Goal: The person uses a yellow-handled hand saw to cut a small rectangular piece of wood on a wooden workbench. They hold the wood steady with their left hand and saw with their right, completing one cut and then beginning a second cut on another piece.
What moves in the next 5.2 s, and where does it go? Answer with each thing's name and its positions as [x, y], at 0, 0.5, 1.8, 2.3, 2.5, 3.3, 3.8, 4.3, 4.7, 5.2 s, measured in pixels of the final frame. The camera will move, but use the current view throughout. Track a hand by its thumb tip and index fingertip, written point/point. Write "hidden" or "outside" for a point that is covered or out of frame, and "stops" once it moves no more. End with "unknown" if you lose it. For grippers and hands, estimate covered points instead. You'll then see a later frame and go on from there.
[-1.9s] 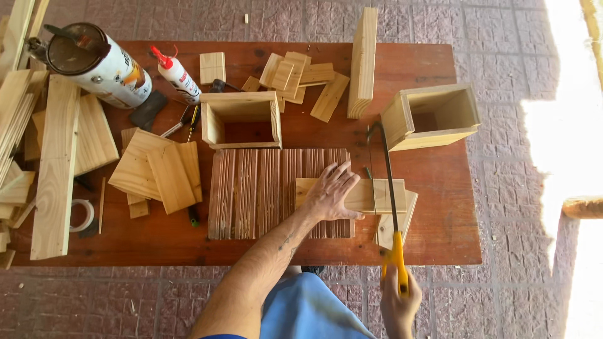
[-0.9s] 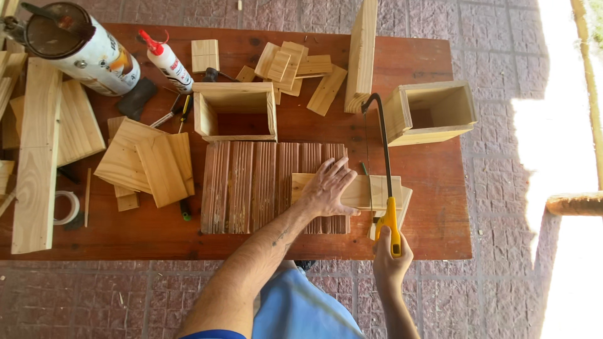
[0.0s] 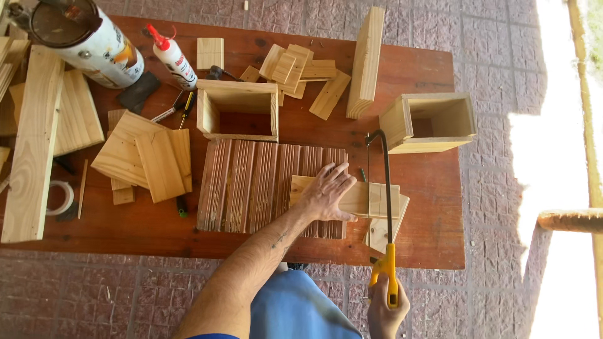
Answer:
yellow-handled hacksaw: [389, 222] [388, 184] [388, 214] [388, 183] [389, 222] [389, 208] [390, 181] [388, 211] [387, 221] [390, 200]
right hand: [385, 275]/[372, 290] [383, 233]/[373, 244] [383, 267]/[373, 279] [386, 231]/[379, 246] [383, 276]/[373, 287] [383, 262]/[373, 270] [384, 229]/[377, 243] [381, 265]/[371, 278] [383, 275]/[372, 288] [383, 251]/[373, 259]

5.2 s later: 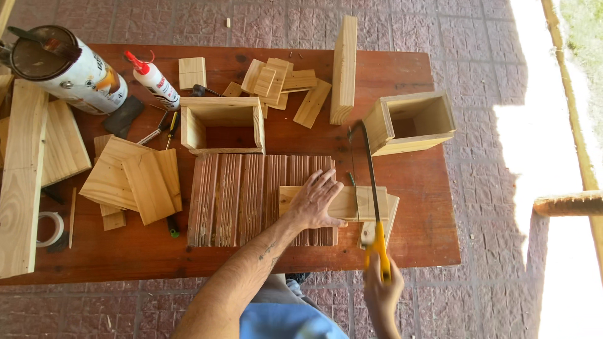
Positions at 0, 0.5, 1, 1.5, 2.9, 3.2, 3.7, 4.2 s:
yellow-handled hacksaw: [376, 204] [371, 194] [374, 224] [378, 209] [379, 230] [378, 226] [378, 212] [374, 194]
right hand: [373, 256]/[365, 265] [369, 244]/[366, 264] [372, 279]/[364, 290] [376, 260]/[367, 271] [378, 283]/[368, 295] [376, 279]/[366, 293] [378, 263]/[369, 272] [372, 244]/[366, 257]

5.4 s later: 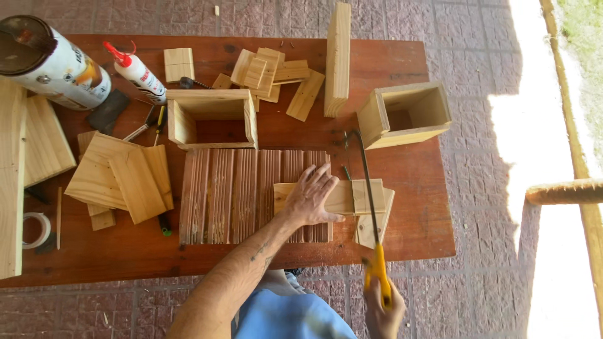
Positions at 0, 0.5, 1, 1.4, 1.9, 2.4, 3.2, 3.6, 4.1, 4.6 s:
yellow-handled hacksaw: [375, 224] [379, 208] [373, 184] [370, 196] [375, 222] [370, 193] [370, 184] [374, 203] [375, 214] [374, 210]
right hand: [374, 279]/[365, 286] [380, 260]/[369, 269] [374, 236]/[367, 249] [369, 249]/[361, 260] [375, 276]/[366, 293] [369, 244]/[362, 258] [370, 234]/[363, 247] [376, 256]/[370, 270] [377, 270]/[370, 284] [373, 263]/[364, 276]

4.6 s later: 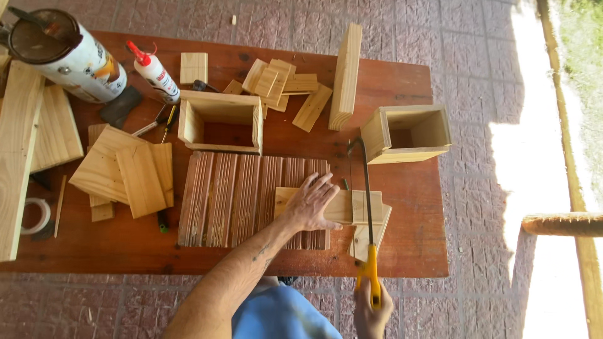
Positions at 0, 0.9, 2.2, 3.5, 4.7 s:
yellow-handled hacksaw: [370, 226] [368, 202] [372, 249] [367, 201] [370, 197]
right hand: [366, 278]/[357, 291] [364, 251]/[357, 266] [370, 305]/[358, 318] [362, 249]/[356, 263] [364, 245]/[356, 255]

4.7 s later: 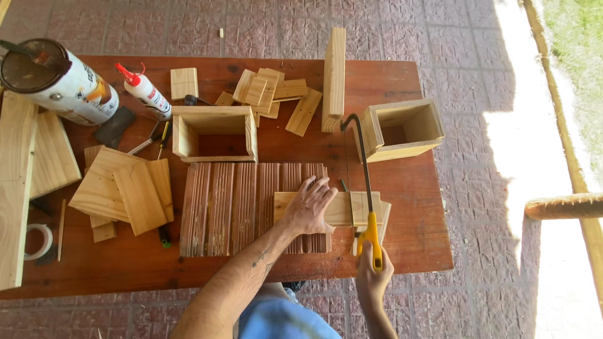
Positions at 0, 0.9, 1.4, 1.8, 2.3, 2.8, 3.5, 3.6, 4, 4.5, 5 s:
yellow-handled hacksaw: [368, 195] [367, 208] [370, 235] [371, 230] [368, 193] [370, 230] [369, 221] [370, 233] [372, 227] [370, 194] [370, 222]
right hand: [366, 243]/[358, 254] [365, 260]/[359, 278] [366, 288]/[358, 300] [371, 284]/[362, 298] [366, 242]/[359, 253] [367, 284]/[358, 299] [366, 274]/[359, 288] [369, 286]/[358, 298] [372, 280]/[361, 295] [367, 242]/[362, 255] [367, 277]/[361, 294]

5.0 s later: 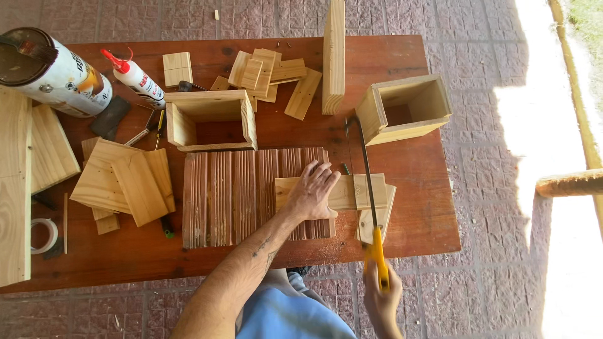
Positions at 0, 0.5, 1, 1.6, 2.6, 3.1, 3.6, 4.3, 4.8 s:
yellow-handled hacksaw: [373, 207] [373, 209] [374, 187] [361, 187] [363, 181] [369, 205] [372, 210] [373, 226] [369, 216]
right hand: [372, 262]/[366, 279] [378, 263]/[380, 283] [362, 248]/[366, 252] [356, 241]/[360, 257] [360, 235]/[362, 252] [367, 262]/[368, 280] [371, 269]/[367, 286] [369, 285]/[363, 298] [371, 272]/[369, 289]

